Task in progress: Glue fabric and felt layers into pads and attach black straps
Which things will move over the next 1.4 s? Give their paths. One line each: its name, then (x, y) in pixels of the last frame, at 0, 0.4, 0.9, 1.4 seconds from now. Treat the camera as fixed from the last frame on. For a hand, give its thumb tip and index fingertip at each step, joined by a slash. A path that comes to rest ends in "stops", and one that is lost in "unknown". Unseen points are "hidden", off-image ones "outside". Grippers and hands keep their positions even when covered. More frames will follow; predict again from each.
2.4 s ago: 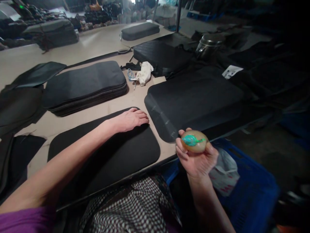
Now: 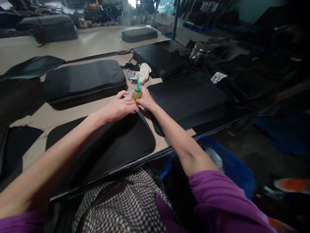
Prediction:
glue bottle with green nozzle: (137, 95) (130, 91) stops
black rounded fabric pad: (107, 148) (107, 148) (108, 136) (109, 139)
left hand: (135, 110)/(137, 113) (134, 109)/(136, 107) (80, 121)/(81, 117) (61, 131)/(61, 123)
right hand: (134, 99)/(137, 87) (132, 121)/(130, 115) (137, 118)/(137, 112) (138, 119)/(138, 113)

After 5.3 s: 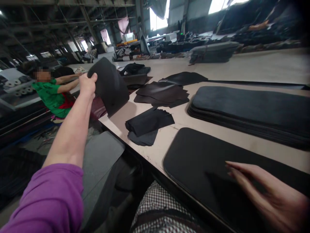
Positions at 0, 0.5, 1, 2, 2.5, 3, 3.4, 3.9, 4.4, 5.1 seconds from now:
dark brown leather-like sheets: hidden (97, 98) (120, 131) (122, 171) (126, 152) (133, 128) (132, 129) (129, 129) stops

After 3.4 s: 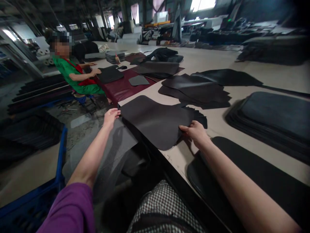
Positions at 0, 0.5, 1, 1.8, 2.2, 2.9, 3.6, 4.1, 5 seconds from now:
glue bottle with green nozzle: hidden hidden hidden outside hidden (275, 199) (262, 188) (255, 175) outside
left hand: (119, 111)/(118, 109) (134, 127)/(133, 130) (177, 163)/(174, 167) outside outside outside outside/(290, 224) outside/(290, 228) outside/(298, 232)
right hand: (177, 127)/(184, 124) (184, 129)/(189, 125) unknown

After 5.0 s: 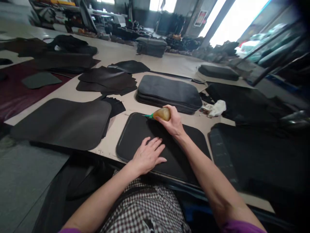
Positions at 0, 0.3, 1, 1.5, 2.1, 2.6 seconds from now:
glue bottle with green nozzle: (162, 115) (181, 120) (241, 141) (150, 149) (170, 154) (253, 189)
left hand: (167, 160)/(165, 146) (166, 160)/(166, 147) (163, 156)/(165, 148) (123, 139)/(125, 136) (128, 143)/(127, 141) (132, 142)/(126, 137)
right hand: (158, 117)/(163, 108) (180, 123)/(186, 114) (244, 144)/(259, 139) (146, 159)/(153, 146) (170, 169)/(174, 153) (267, 202)/(273, 188)

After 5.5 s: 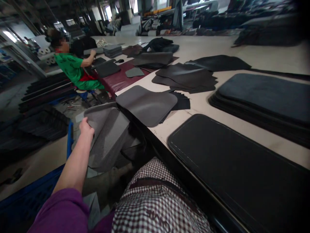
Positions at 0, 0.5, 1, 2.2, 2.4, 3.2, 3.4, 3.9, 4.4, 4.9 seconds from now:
gray felt sheet: (107, 136) (161, 91) (182, 131) (307, 202) (295, 197) (284, 192) (281, 190) (274, 184) (251, 179) (250, 176)
left hand: (96, 110)/(96, 110) (172, 121)/(176, 121) (146, 120)/(143, 113) (199, 136)/(196, 128) (198, 136)/(196, 128) (191, 135)/(192, 122) (197, 139)/(193, 129) (195, 138)/(191, 131) (187, 136)/(188, 133) (185, 136)/(188, 134)

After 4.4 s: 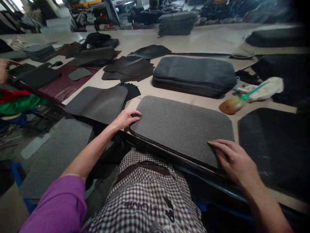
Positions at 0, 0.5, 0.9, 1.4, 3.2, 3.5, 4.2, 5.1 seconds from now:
glue bottle with green nozzle: (232, 106) (232, 106) (232, 106) (232, 106) (234, 101) (257, 89) (163, 109) (154, 106)
gray felt sheet: (180, 129) (180, 127) (181, 130) (174, 127) (179, 127) stops
left hand: (140, 119)/(141, 116) (139, 119)/(141, 117) (139, 117)/(140, 111) (164, 126)/(167, 112) (163, 124)/(167, 112) (165, 125)/(168, 112) (173, 133)/(172, 120) (173, 133)/(171, 118)
right hand: (215, 150)/(208, 144) (215, 150)/(207, 144) (215, 151)/(207, 144) (226, 143)/(220, 140) (224, 107)/(242, 99) (250, 90)/(263, 78) (163, 104)/(164, 102) (152, 111)/(152, 98)

